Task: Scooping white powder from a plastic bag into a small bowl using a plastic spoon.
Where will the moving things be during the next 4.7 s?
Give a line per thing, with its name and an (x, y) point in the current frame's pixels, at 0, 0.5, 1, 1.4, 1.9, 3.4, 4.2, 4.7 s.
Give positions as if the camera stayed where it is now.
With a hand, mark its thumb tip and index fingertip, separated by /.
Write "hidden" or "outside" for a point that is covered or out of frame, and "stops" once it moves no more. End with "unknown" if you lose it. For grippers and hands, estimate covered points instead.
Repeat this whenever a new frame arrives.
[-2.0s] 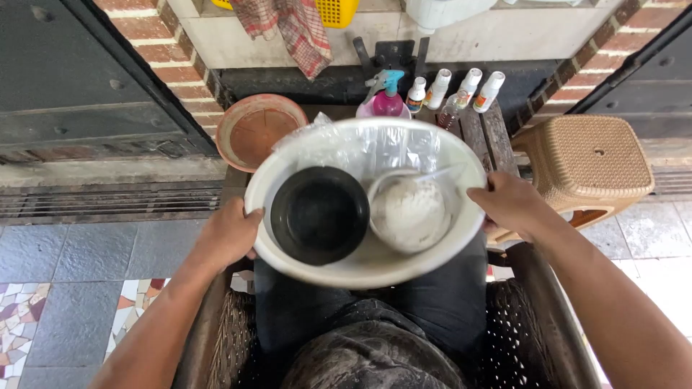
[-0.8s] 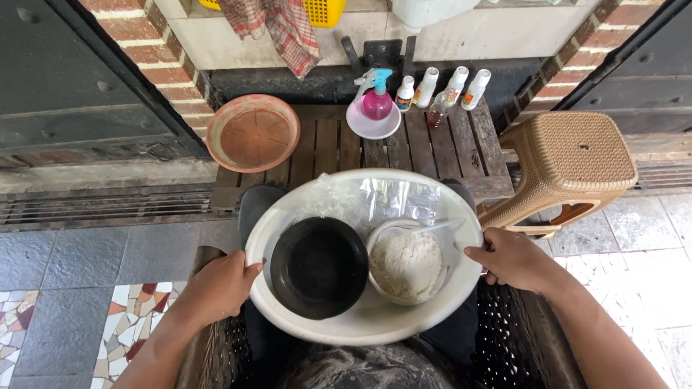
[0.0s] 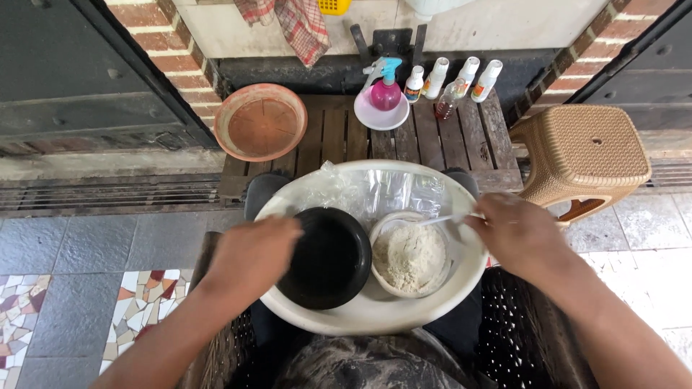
small clear plastic bag: (337, 186) (338, 180) (334, 185) (362, 224) (376, 215) (377, 199) (377, 207) (383, 221)
left hand: (278, 236)/(290, 242) (348, 204)/(352, 211) (322, 174)/(322, 191) (357, 194)/(361, 182) (349, 194)/(356, 190) (348, 193)/(348, 212) (349, 197)/(351, 211) (396, 209)/(374, 202)
right hand: (466, 219)/(479, 221) (408, 213)/(404, 213) (400, 205)/(396, 203) (387, 217)/(382, 190) (394, 212)/(393, 203) (399, 207)/(412, 206) (390, 246)/(371, 219) (387, 233)/(383, 231)

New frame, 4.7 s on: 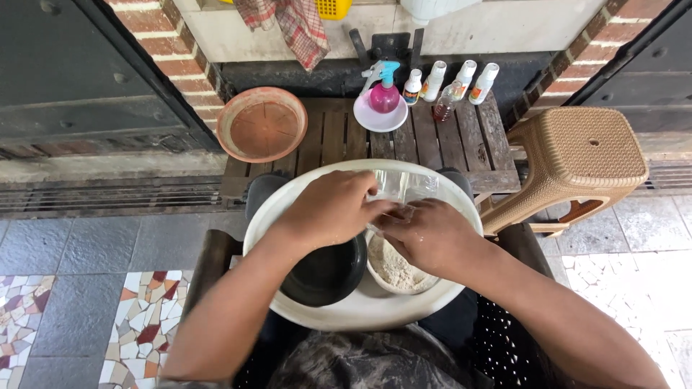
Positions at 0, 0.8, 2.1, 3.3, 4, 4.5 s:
small clear plastic bag: (378, 216) (375, 220) (368, 221) (364, 216) (368, 220) (371, 213)
left hand: (391, 204)/(371, 198) (358, 218)/(361, 227) (349, 218)/(361, 213) (347, 215)/(358, 204) (357, 216)/(364, 208) (357, 211)/(362, 203)
right hand: (383, 228)/(379, 226) (384, 236)/(377, 234) (435, 214)/(437, 219) (428, 207)/(424, 208) (433, 204)/(431, 208) (437, 201)/(439, 208)

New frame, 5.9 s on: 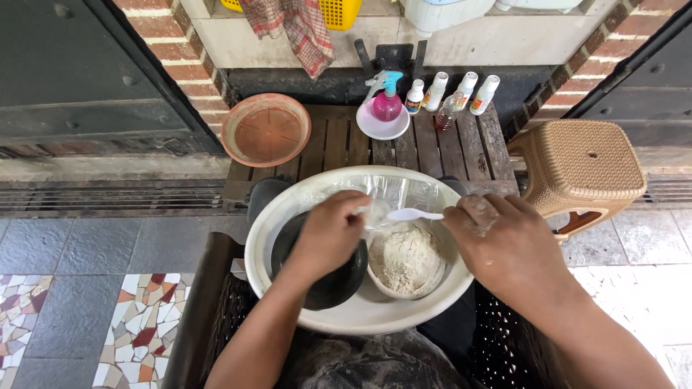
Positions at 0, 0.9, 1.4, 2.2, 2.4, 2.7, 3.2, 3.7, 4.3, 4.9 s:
white plastic spoon: (417, 214) (411, 219) (411, 220) (438, 218) (435, 217) (417, 217) (419, 225) (408, 233) (412, 220) (414, 220)
small clear plastic bag: (374, 215) (362, 215) (365, 214) (389, 218) (403, 225) (406, 220) (366, 205) (359, 207) (366, 218) (370, 219)
left hand: (358, 216)/(370, 200) (344, 214)/(355, 200) (346, 213)/(359, 200) (379, 220)/(387, 199) (391, 225)/(401, 207) (397, 221)/(406, 206) (349, 209)/(356, 191) (342, 211)/(349, 193) (351, 220)/(359, 202) (354, 222)/(364, 204)
right hand: (457, 218)/(452, 221) (433, 212)/(431, 214) (434, 213)/(433, 215) (468, 217)/(465, 213) (457, 221)/(463, 216) (447, 225)/(445, 232) (445, 222)/(446, 227) (432, 222)/(434, 228) (433, 213)/(432, 217) (434, 215)/(433, 217)

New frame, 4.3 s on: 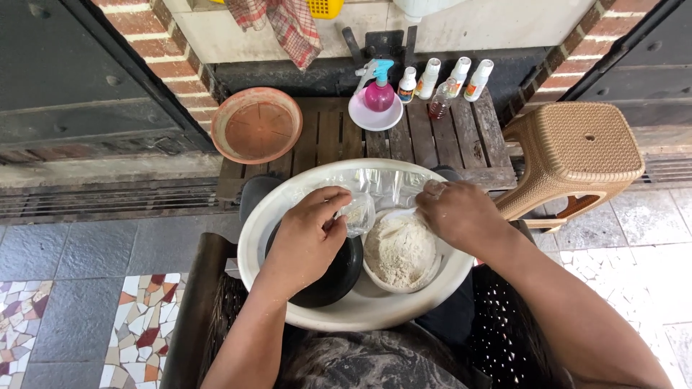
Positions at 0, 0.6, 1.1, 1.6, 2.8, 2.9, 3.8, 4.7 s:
small clear plastic bag: (358, 214) (362, 214) (363, 214) (367, 214) (385, 222) (380, 221) (345, 216) (357, 223)
left hand: (342, 216)/(350, 198) (346, 218)/(355, 199) (348, 218)/(356, 199) (351, 218)/(357, 200) (370, 227)/(380, 209) (364, 223)/(373, 206) (324, 217)/(337, 202) (338, 223)/(351, 208)
right hand: (427, 205)/(427, 209) (429, 207)/(428, 208) (428, 205)/(427, 207) (435, 200)/(436, 202) (437, 223)/(438, 229) (445, 219)/(448, 226) (432, 207)/(432, 209) (433, 209)/(430, 213)

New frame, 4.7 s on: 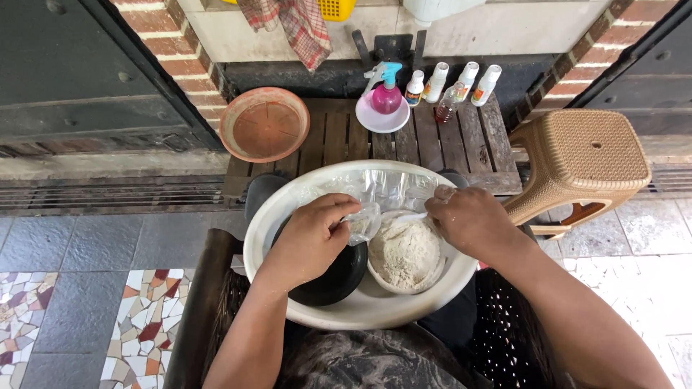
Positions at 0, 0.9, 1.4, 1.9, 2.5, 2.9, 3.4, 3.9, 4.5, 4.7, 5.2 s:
white plastic spoon: (415, 217) (414, 213) (406, 220) (405, 222) (413, 209) (416, 207) (414, 209) (424, 205) (441, 210) (432, 210) (427, 213)
small clear plastic bag: (363, 223) (366, 221) (365, 223) (362, 221) (360, 214) (363, 211) (366, 215) (364, 215) (381, 223) (390, 223) (379, 221)
left hand: (345, 223)/(358, 208) (348, 218)/(362, 205) (347, 220)/(361, 206) (344, 219)/(357, 205) (341, 213)/(354, 196) (345, 212)/(357, 196) (345, 216)/(360, 200) (345, 215)/(357, 199) (364, 224)/(372, 205) (373, 226)/(381, 207) (364, 219)/(371, 202)
right hand: (439, 212)/(436, 215) (435, 204)/(427, 202) (413, 218)/(411, 206) (405, 235)/(402, 213) (413, 199)/(413, 201) (424, 191)/(420, 195) (419, 192)/(416, 195) (446, 182)/(440, 186) (481, 179)/(472, 185) (452, 192)/(451, 199) (459, 213)/(449, 209)

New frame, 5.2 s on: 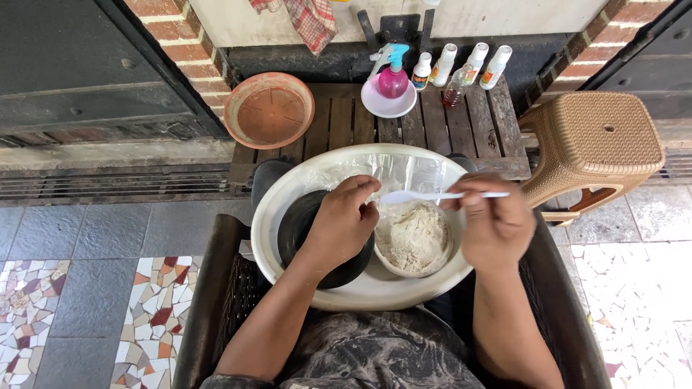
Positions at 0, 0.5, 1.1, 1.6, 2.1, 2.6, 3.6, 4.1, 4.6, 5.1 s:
white plastic spoon: (437, 196) (417, 194) (427, 188) (434, 185) (437, 191) (434, 199) (426, 192) stops
small clear plastic bag: (387, 205) (353, 188) (359, 191) (361, 192) (363, 193) (364, 195) (366, 197) stops
left hand: (372, 204)/(379, 186) (334, 194)/(347, 174) (340, 195)/(351, 176) (340, 196)/(352, 179) (342, 197)/(354, 178) (343, 198)/(355, 180) (348, 200)/(360, 182) (349, 200)/(363, 183) (351, 202)/(363, 184) (353, 205)/(365, 187)
right hand: (470, 195)/(459, 191) (427, 184)/(422, 185) (452, 170)/(442, 175) (466, 167)/(455, 172) (449, 175)/(443, 180) (434, 185)/(432, 191) (439, 176)/(432, 178) (436, 175)/(432, 178) (444, 173)/(438, 175) (448, 172)/(443, 173)

